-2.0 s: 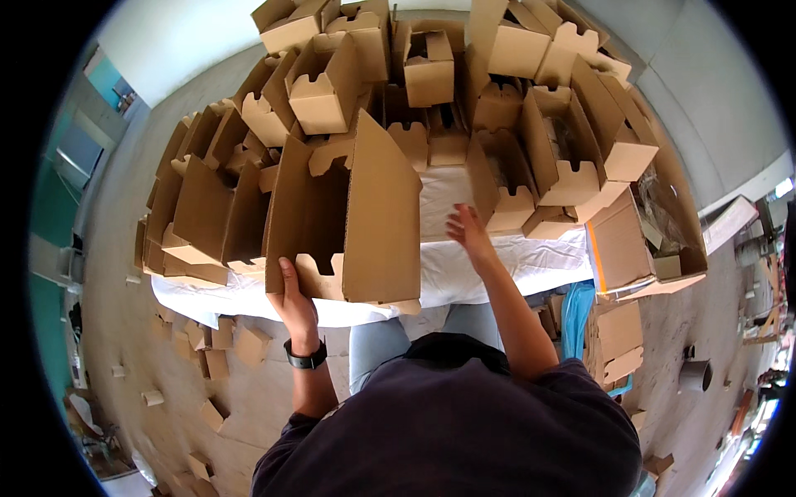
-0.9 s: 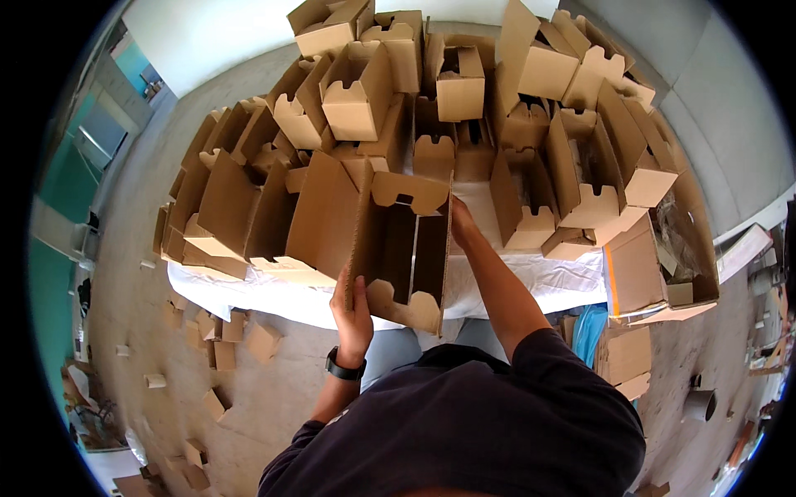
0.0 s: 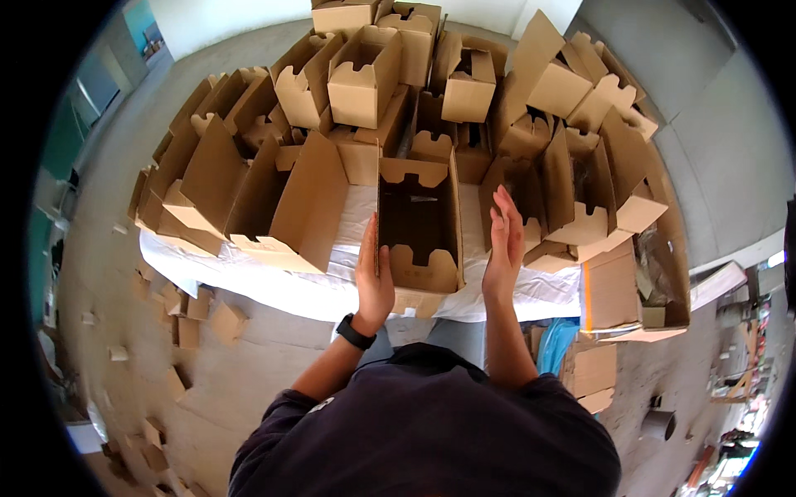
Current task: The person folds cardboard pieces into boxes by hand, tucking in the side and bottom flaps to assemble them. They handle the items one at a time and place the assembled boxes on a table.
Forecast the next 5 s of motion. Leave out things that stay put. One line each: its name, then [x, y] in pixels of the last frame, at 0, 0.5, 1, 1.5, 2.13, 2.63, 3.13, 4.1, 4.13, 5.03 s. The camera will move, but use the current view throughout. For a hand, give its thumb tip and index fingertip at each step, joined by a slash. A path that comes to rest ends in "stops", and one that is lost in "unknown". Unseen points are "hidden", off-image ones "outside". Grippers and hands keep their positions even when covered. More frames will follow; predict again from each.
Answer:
brown cardboard box with notched flaps: [418, 230] [422, 225] [424, 230] [432, 219] [430, 236] [434, 230] [421, 227] [430, 232] stops
left hand: [382, 248]/[373, 217] [382, 257]/[382, 217] [386, 256]/[380, 222] [407, 273]/[396, 229] [371, 272]/[388, 218] [410, 217]/[413, 180] [404, 216]/[386, 176] [411, 217]/[394, 177] stops
right hand: [495, 218]/[496, 192] [456, 188]/[461, 164] [436, 230]/[441, 206] [426, 287]/[423, 248] [421, 310]/[406, 304] [424, 303]/[407, 298] [414, 299]/[419, 296] [407, 322]/[404, 286] [407, 322]/[404, 286] [425, 332]/[419, 306]

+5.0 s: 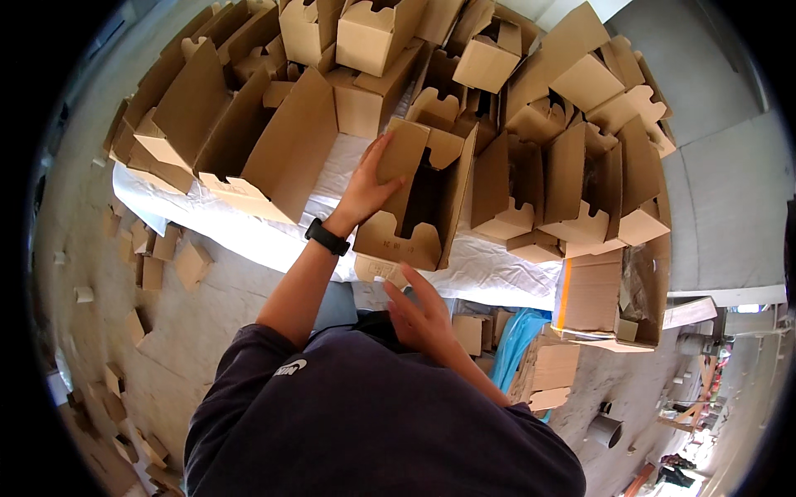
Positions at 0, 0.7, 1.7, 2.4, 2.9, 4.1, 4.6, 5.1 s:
left hand: [401, 180]/[391, 132] [402, 180]/[392, 132] [402, 177]/[392, 132] [384, 154]/[389, 135] [381, 154]/[387, 135] [398, 223]/[370, 169] [389, 214]/[369, 181] [385, 216]/[375, 185]
right hand: [396, 304]/[394, 277] [461, 235]/[468, 203] [411, 204]/[438, 165] [420, 206]/[437, 170] [423, 203]/[438, 170] [416, 225]/[459, 187] [390, 255]/[423, 206] [426, 186]/[461, 155]

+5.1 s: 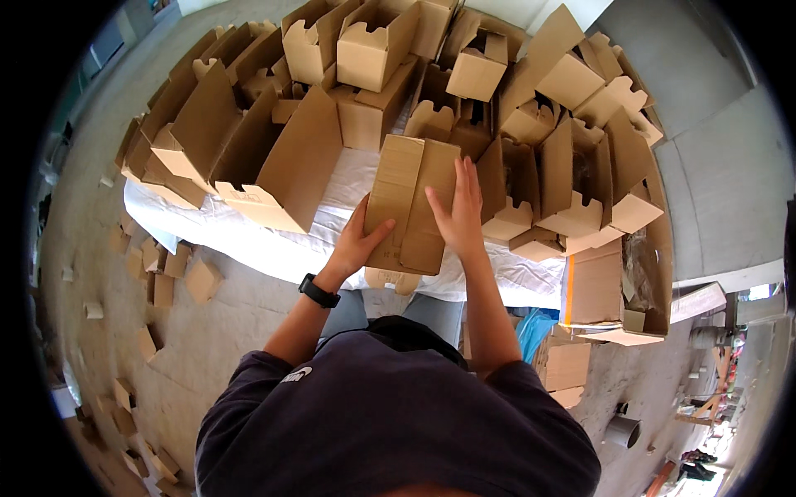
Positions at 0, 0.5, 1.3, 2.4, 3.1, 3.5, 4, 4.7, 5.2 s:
brown cardboard box with notched flaps: [412, 206] [411, 209] [412, 208] [389, 199] [409, 192] [413, 193] [394, 161] [389, 208] [392, 206]
left hand: [390, 222]/[379, 194] [393, 223]/[377, 196] [392, 224]/[377, 197] [352, 214]/[355, 203] [356, 218]/[361, 195] [346, 222]/[347, 206] [320, 215]/[324, 201] [320, 231]/[310, 200] [313, 226]/[307, 195]
right hand: [427, 191]/[458, 161] [397, 151]/[427, 143] [433, 148]/[453, 133] [432, 234]/[429, 226] [451, 232]/[433, 223] [446, 231]/[458, 211] [420, 243]/[423, 212] [433, 211]/[444, 186] [412, 249]/[427, 194]

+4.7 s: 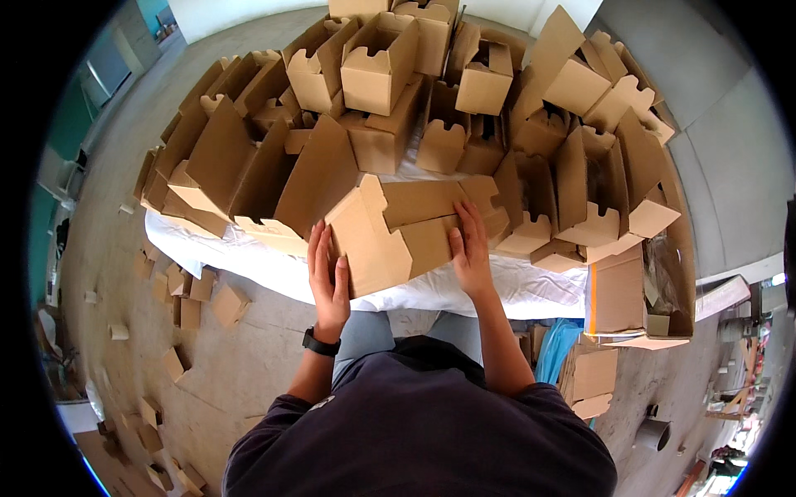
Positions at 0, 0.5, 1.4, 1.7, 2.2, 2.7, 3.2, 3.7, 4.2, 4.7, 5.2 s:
brown cardboard box with notched flaps: [408, 231] [411, 230] [418, 220] [421, 221] [422, 226] [421, 224] [413, 205] [414, 208] [415, 212] stops
left hand: [342, 257]/[330, 228] [335, 253]/[327, 223] [344, 262]/[312, 239] [389, 273]/[386, 244] [389, 263]/[391, 259] [384, 268]/[391, 268] [364, 242]/[365, 241] [364, 264]/[372, 254] [407, 260]/[403, 230] stops
right hand: [452, 231]/[461, 205] [434, 270]/[445, 216] [419, 268]/[412, 259] [422, 269]/[418, 254] [480, 229]/[475, 199] [481, 187]/[485, 177] [477, 172]/[487, 177] [476, 168]/[481, 165] [486, 177]/[491, 176] [487, 175]/[494, 176] [495, 176]/[498, 166]

